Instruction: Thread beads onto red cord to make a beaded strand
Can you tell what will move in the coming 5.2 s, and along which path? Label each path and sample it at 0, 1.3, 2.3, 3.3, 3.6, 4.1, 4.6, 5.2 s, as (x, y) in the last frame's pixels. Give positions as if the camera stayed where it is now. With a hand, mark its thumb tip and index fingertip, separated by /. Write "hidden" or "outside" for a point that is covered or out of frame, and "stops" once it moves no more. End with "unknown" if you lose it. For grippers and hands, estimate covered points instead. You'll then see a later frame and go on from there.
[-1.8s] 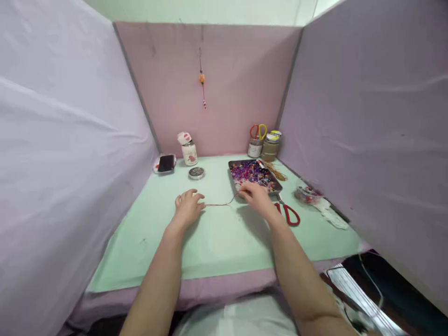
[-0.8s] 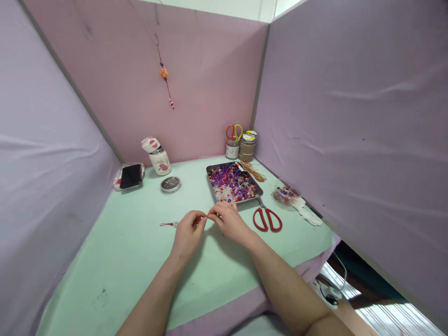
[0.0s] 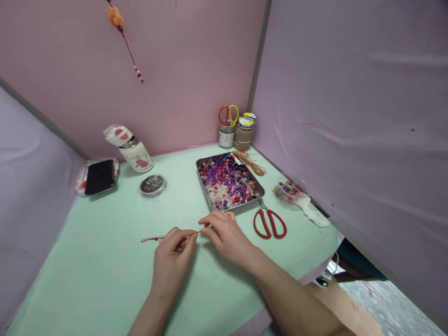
red cord with beads: (178, 240) (177, 229) (171, 241) (169, 235) stops
small red bead: hidden hidden hidden hidden hidden (206, 178) (191, 213) (188, 217)
left hand: (195, 236)/(197, 237) (185, 209)/(186, 211) (199, 228)/(202, 229) (198, 227)/(202, 227) (198, 227)/(202, 228) (185, 220)/(190, 222) (179, 218)/(184, 219) (182, 220)/(186, 220)
right hand: (202, 229)/(198, 226) (193, 208)/(192, 209) (204, 210)/(202, 208) (205, 168)/(204, 173) (205, 170)/(204, 174) (208, 179)/(204, 178) (195, 212)/(194, 208) (192, 215)/(190, 213)

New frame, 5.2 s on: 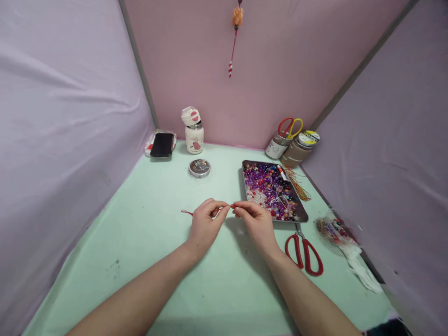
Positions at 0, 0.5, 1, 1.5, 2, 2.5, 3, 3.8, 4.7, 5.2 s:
right hand: (237, 207)/(234, 204) (235, 208)/(233, 206) (235, 209)/(234, 206) (235, 208)/(234, 206) (235, 209)/(233, 206) (236, 209)/(233, 208) (237, 210)/(233, 210) (236, 213)/(235, 217) (237, 211)/(232, 210) (236, 212)/(235, 216)

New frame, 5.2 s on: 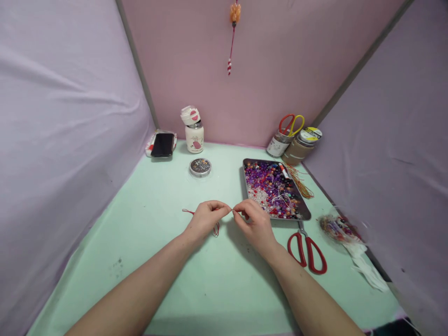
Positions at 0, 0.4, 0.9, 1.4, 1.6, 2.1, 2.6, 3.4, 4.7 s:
red cord with beads: (216, 220) (216, 221) (216, 222) (216, 221) (214, 215) (213, 212) (213, 212) (213, 214) (215, 215)
right hand: (237, 211)/(235, 214) (237, 212)/(236, 215) (237, 212)/(236, 215) (235, 209)/(232, 208) (234, 209)/(232, 206) (235, 207)/(236, 205) stops

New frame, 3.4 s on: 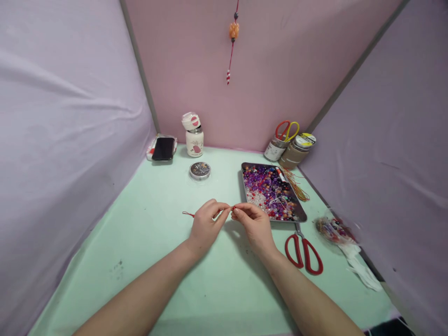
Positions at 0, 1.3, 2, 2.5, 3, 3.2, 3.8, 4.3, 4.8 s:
red cord with beads: (214, 216) (215, 217) (219, 223) stops

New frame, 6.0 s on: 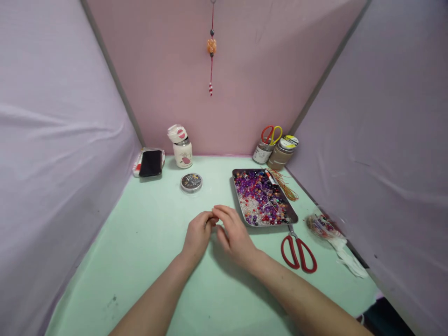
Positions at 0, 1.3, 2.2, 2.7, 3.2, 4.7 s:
red cord with beads: (214, 222) (218, 222) (215, 220) (214, 217) (214, 217) (218, 232)
left hand: (212, 219)/(218, 219) (216, 220)/(218, 220) (212, 225)/(210, 221) (203, 225)/(205, 214) (206, 221)/(204, 212) (217, 227)/(217, 225)
right hand: (221, 226)/(212, 209) (219, 223)/(217, 212) (233, 215)/(231, 216) (235, 215)/(233, 217) (233, 215)/(233, 217) (222, 227)/(219, 225)

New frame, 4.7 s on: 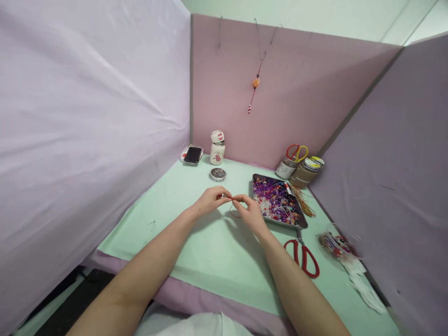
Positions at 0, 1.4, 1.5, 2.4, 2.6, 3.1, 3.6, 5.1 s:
right hand: (235, 200)/(232, 201) (236, 199)/(235, 197) (237, 199)/(237, 195) (236, 198)/(235, 201) (235, 199)/(235, 202) (234, 200)/(235, 204) (235, 200)/(237, 198) (227, 207)/(231, 201)

